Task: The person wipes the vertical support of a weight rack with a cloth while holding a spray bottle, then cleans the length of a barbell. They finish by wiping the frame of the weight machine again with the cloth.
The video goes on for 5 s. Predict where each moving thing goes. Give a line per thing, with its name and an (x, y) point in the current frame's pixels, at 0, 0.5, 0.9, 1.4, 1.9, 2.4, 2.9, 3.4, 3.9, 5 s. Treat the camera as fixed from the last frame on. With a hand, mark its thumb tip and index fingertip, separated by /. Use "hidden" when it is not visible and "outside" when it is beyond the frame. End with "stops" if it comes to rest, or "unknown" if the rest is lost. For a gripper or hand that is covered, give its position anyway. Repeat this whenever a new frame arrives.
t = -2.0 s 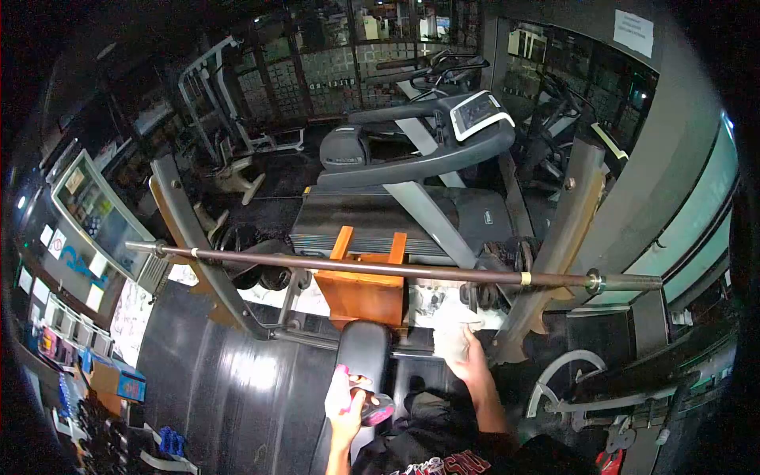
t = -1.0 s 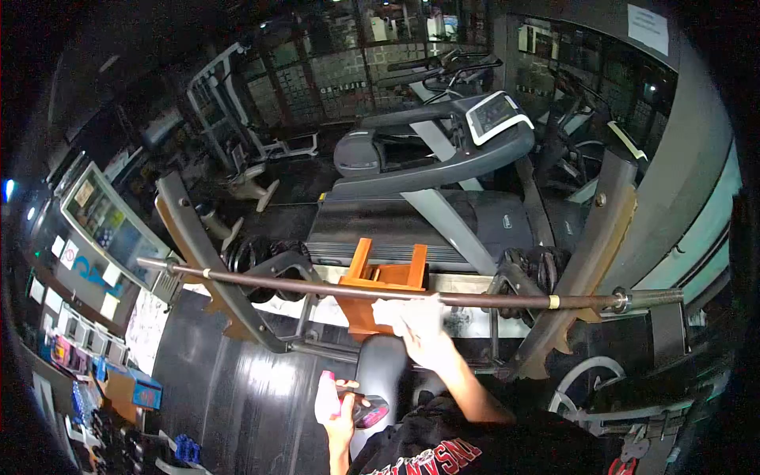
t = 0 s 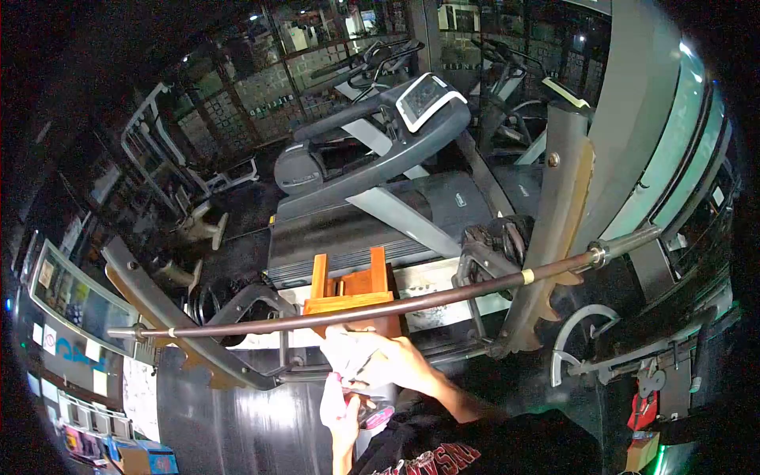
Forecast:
white cleaning cloth: (353, 354) (415, 297) (397, 331) (374, 317) (519, 270) (500, 290) (521, 271) (439, 312) (461, 300) (554, 262)
spray bottle with pink and white nozzle: (356, 408) (364, 397) (361, 404) (378, 400) (389, 395) (392, 393) (384, 390) (387, 386) (386, 390) (404, 389)
left hand: (356, 393)/(336, 371) (368, 387)/(352, 360) (365, 398)/(348, 373) (387, 396)/(375, 373) (398, 392)/(391, 367) (396, 389)/(390, 363) (389, 386)/(380, 356) (394, 379)/(385, 345) (394, 378)/(385, 351) (412, 381)/(402, 348)
right hand: (373, 359)/(359, 334) (427, 314)/(420, 290) (421, 329)/(413, 308) (399, 329)/(384, 311) (518, 294)/(518, 273) (517, 305)/(521, 281) (503, 287)/(521, 268) (455, 324)/(455, 305) (465, 318)/(465, 296) (551, 281)/(556, 266)

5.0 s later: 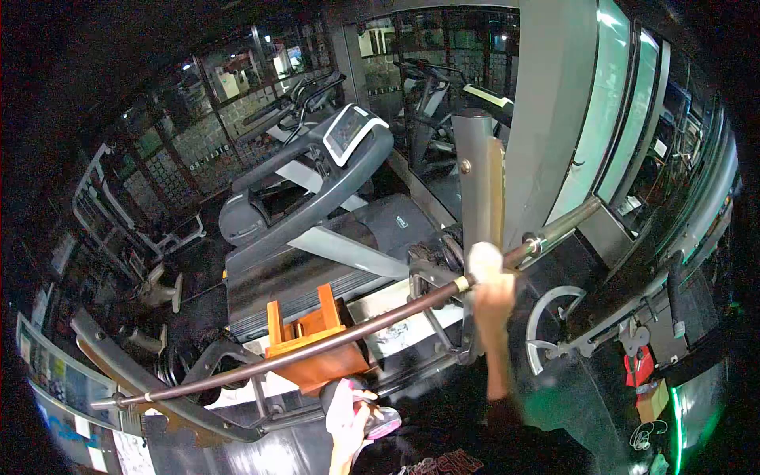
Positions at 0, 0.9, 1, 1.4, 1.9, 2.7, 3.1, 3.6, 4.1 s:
white cleaning cloth: (484, 264) (478, 268) (505, 242) (447, 321) (420, 384) (471, 406) (478, 368) (542, 185) (446, 105)
spray bottle with pink and white nozzle: (361, 413) (373, 403) (373, 406) (380, 418) (396, 465) outside (415, 451) (430, 313) (401, 291)
left hand: (367, 404)/(348, 376) (380, 395)/(357, 365) (375, 395)/(354, 368) (385, 407)/(364, 381) (397, 453)/(378, 436) outside (417, 438)/(399, 424) (448, 312)/(436, 276) (419, 294)/(408, 270)
right hand: (486, 282)/(487, 267) (493, 270)/(487, 258) (513, 258)/(508, 243) (462, 318)/(466, 301) (428, 374)/(421, 371) (491, 389)/(467, 392) (498, 352)/(470, 352) (567, 185)/(549, 174) (452, 108)/(448, 97)

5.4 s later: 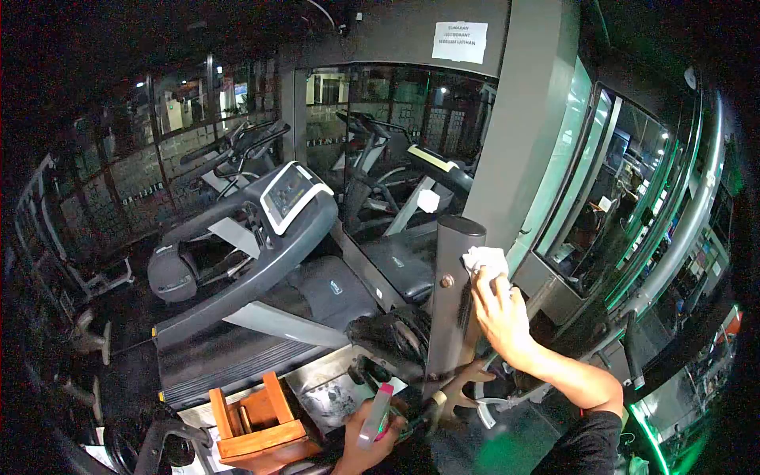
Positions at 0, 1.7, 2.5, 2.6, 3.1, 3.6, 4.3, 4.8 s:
white cleaning cloth: (484, 262) (444, 215) (423, 304) (426, 326) (426, 246) (501, 204) (470, 254) (455, 349)
spray bottle with pink and white nozzle: (379, 417) (389, 412) (393, 413) (392, 413) (398, 417) (390, 416) stops
left hand: (399, 418)/(388, 404) (410, 415)/(396, 396) (409, 415)/(400, 396) (407, 417)/(398, 397) (419, 421)/(406, 399) (410, 417)/(398, 402) (414, 415)/(405, 400) (408, 416)/(399, 401)
right hand: (487, 302)/(485, 276) (469, 225)/(454, 207) (417, 306)/(419, 305) (407, 340)/(410, 338) (434, 262)/(433, 251) (517, 229)/(507, 207) (486, 285)/(475, 258) (459, 356)/(458, 354)

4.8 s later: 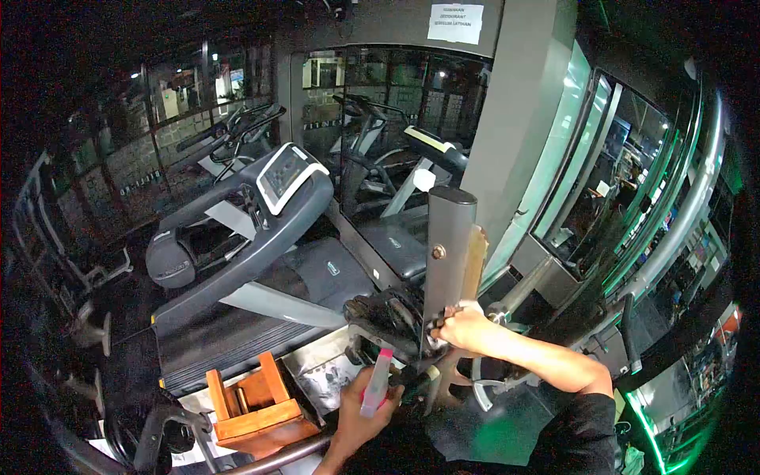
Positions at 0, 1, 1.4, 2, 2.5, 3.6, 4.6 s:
white cleaning cloth: (449, 323) (436, 283) (398, 267) (460, 255) (441, 247) (432, 276) (442, 314)
right hand: (452, 330)/(452, 328) (441, 302)/(442, 288) (415, 295)/(408, 276) (477, 270)/(475, 249) (448, 281)/(448, 266) (408, 291)/(413, 286) (447, 329)/(442, 326)

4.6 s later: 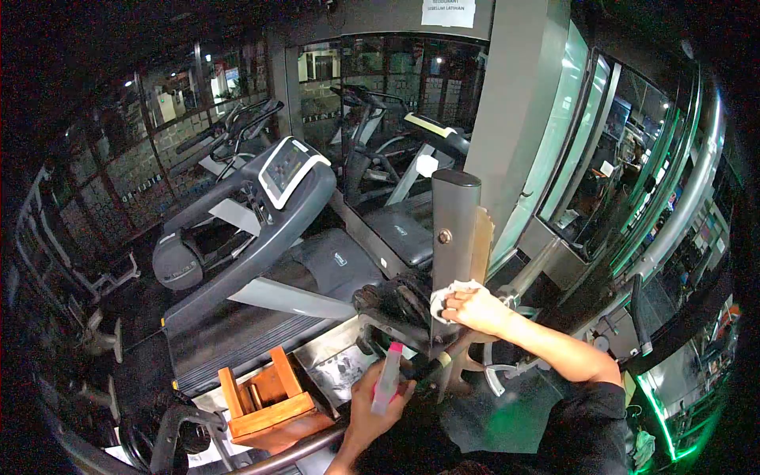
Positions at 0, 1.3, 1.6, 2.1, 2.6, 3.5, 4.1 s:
white cleaning cloth: (451, 299) (500, 320) (522, 304) (485, 216) (505, 274) (545, 339) (523, 352)
spray bottle with pink and white nozzle: (388, 381) (404, 402) (419, 395) (464, 378) (490, 395) (530, 434) (537, 437)
left hand: (413, 381)/(402, 360) (427, 404)/(417, 383) (437, 398)/(430, 376) (467, 370)/(455, 338) (487, 389)/(468, 372) (530, 423)/(519, 418) (539, 426)/(525, 421)
right hand: (457, 315)/(452, 311) (511, 313)/(498, 300) (539, 303)/(519, 287) (507, 227)/(497, 222) (509, 272)/(500, 263) (542, 330)/(528, 335) (529, 345)/(513, 344)

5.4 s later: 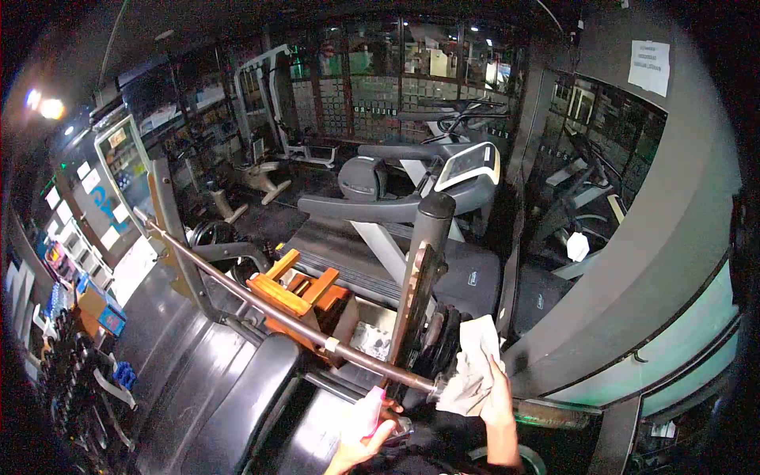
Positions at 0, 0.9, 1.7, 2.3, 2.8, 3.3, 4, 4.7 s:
white cleaning cloth: (471, 368) (463, 249) (457, 289) (405, 359) (457, 285) (419, 218) (475, 220) (499, 246)
spray bottle with pink and white nozzle: (376, 419) (420, 423) (442, 440) (439, 429) (451, 426) (467, 395) (466, 398) (453, 396)
left hand: (391, 422)/(384, 389) (437, 418)/(423, 401) (444, 421)/(436, 409) (445, 413)/(436, 402) (465, 404)/(449, 394) (481, 376)/(474, 363) (483, 377)/(470, 362) (469, 379)/(458, 361)
right hand: (492, 350)/(478, 342) (450, 286)/(452, 266) (463, 314)/(459, 303) (423, 359)/(421, 354) (469, 295)/(453, 290) (451, 216)/(438, 195) (484, 200)/(471, 197) (514, 211)/(509, 202)

